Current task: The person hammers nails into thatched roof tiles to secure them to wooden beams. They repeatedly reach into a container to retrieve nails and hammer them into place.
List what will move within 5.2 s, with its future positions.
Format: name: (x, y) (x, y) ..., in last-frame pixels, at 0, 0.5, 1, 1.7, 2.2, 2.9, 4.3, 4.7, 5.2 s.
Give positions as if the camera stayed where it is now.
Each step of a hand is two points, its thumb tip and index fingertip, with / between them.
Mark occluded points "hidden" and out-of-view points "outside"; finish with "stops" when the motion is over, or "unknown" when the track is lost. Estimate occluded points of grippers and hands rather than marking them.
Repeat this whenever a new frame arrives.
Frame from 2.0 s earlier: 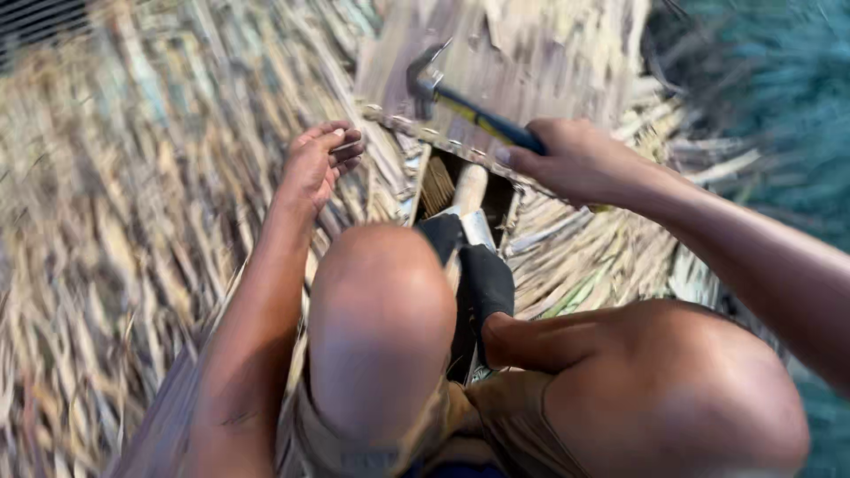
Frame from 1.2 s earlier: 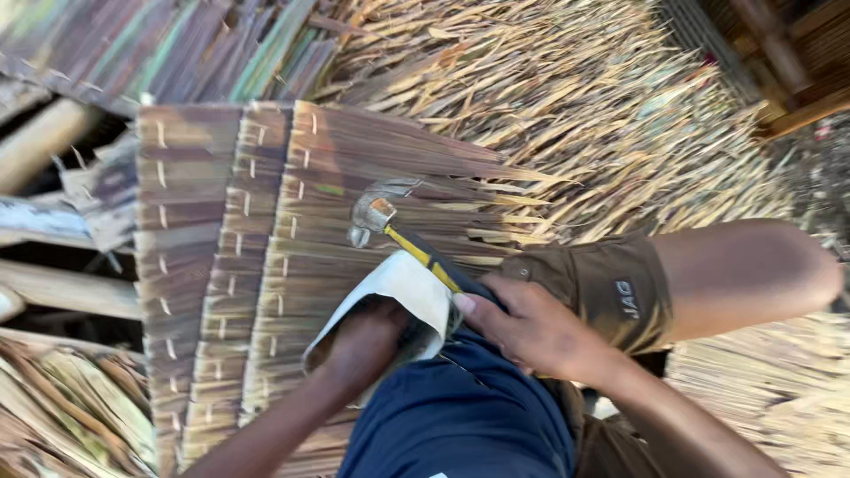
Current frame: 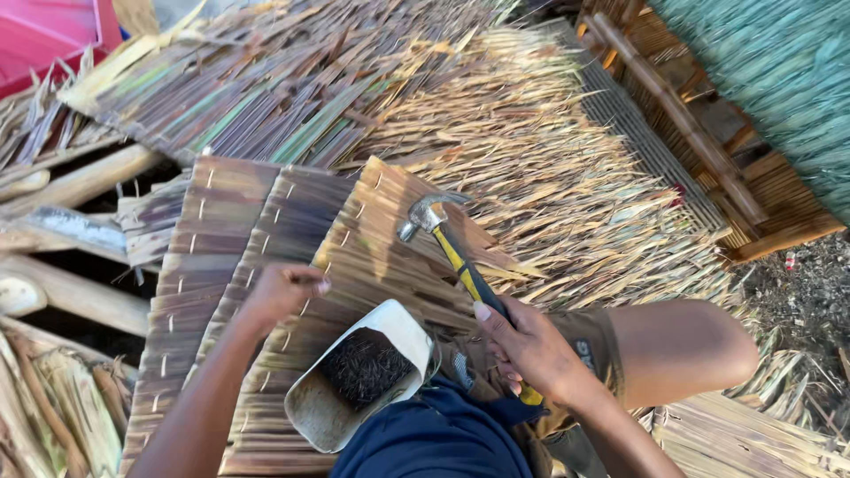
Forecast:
claw hammer with yellow and black handle: (460, 263) (840, 253) outside outside outside outside outside outside outside
stitched palm thatch panel: (379, 272) (511, 246) outside outside outside outside outside outside outside
left hand: (327, 280)/(329, 271) (439, 200)/(436, 201) outside (649, 466)/(650, 464) (620, 451)/(621, 450) outside outside outside outside
right hand: (482, 306)/(486, 328) outside outside outside outside outside outside outside outside

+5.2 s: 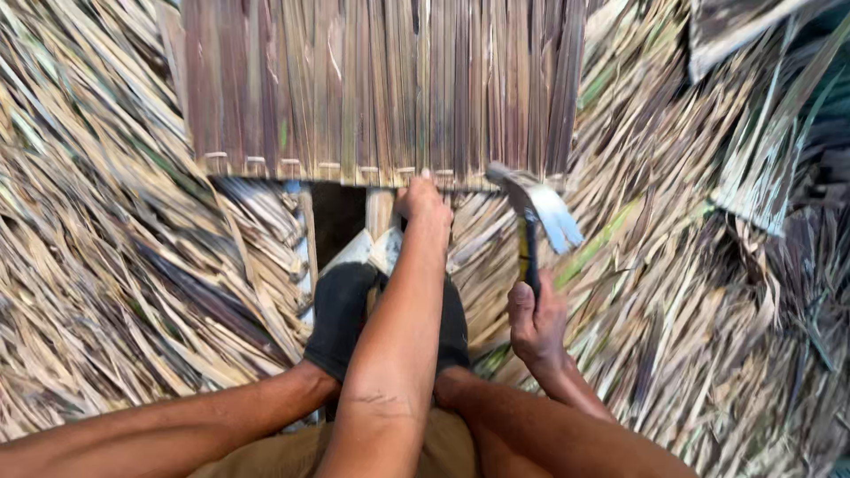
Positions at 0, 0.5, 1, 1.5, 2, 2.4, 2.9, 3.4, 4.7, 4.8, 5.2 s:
claw hammer with yellow and black handle: (529, 242) (532, 251) (489, 225) (435, 196) outside outside outside outside (311, 198) (325, 191) (324, 201)
stitched palm thatch panel: (382, 80) (375, 81) (379, 77) (360, 39) stops
left hand: (422, 182)/(413, 185) (420, 185)/(413, 188) (422, 189)/(418, 189) (375, 185)/(381, 181) outside outside outside outside (275, 184)/(279, 179) (250, 182)/(243, 175) (267, 152)/(259, 155)
right hand: (513, 287)/(511, 294) (518, 269)/(503, 273) (493, 267)/(499, 279) (457, 258)/(470, 247) outside outside outside outside (326, 239)/(350, 263) (342, 232)/(359, 258) (344, 235)/(367, 258)

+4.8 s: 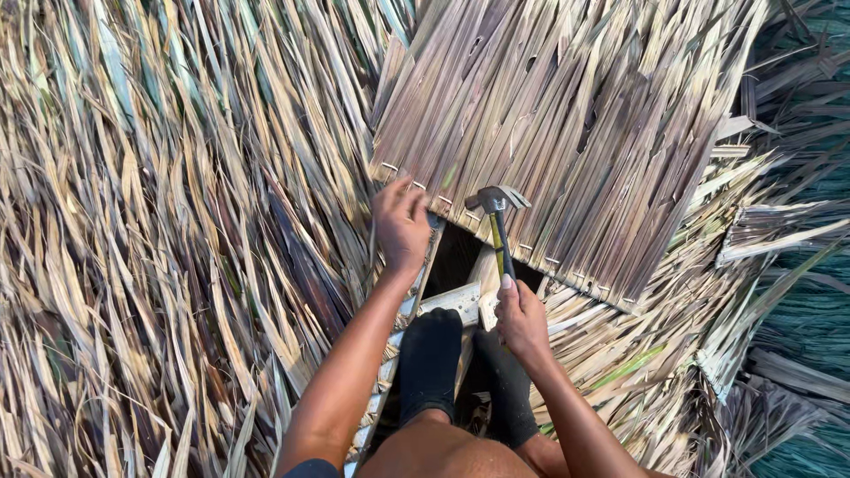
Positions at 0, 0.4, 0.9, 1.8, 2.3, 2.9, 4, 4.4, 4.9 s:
claw hammer with yellow and black handle: (501, 242) (484, 246) (524, 234) (485, 236) (404, 181) outside outside outside hidden
left hand: (419, 201)/(419, 194) (404, 174)/(395, 173) (403, 173)/(396, 178) (398, 181)/(394, 182) (361, 218)/(366, 203) outside outside outside outside
right hand: (505, 281)/(503, 306) (494, 282)/(497, 307) (509, 271)/(504, 285) (497, 267)/(508, 279) (431, 213)/(451, 230) outside outside outside unknown

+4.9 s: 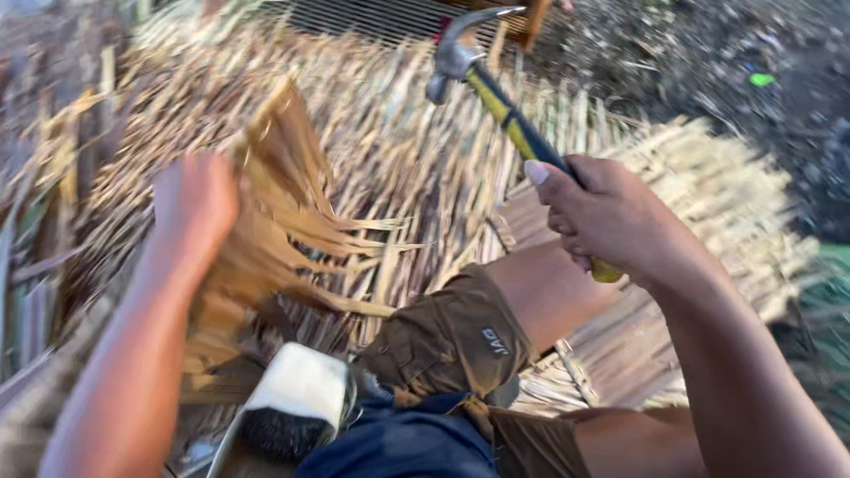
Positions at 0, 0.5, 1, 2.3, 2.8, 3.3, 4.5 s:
claw hammer with yellow and black handle: (506, 116) (800, 196) (624, 363) (584, 395) (579, 397) (572, 387) (587, 402)
stitched palm thatch panel: (272, 252) (657, 165) (614, 259) (586, 287) (577, 287) (578, 291) (593, 295)
left hand: (248, 179)/(228, 182) (684, 13)/(665, 18) (539, 258)/(537, 256) (523, 280)/(522, 277) (513, 286)/(514, 284) (515, 293)/(513, 290) (554, 357)/(558, 360)
right hand: (533, 166)/(552, 204) (792, 242)/(782, 283) (613, 381)/(602, 400) (571, 415)/(559, 426) (565, 416)/(553, 430) (563, 403)/(553, 422) (575, 412)/(565, 420)

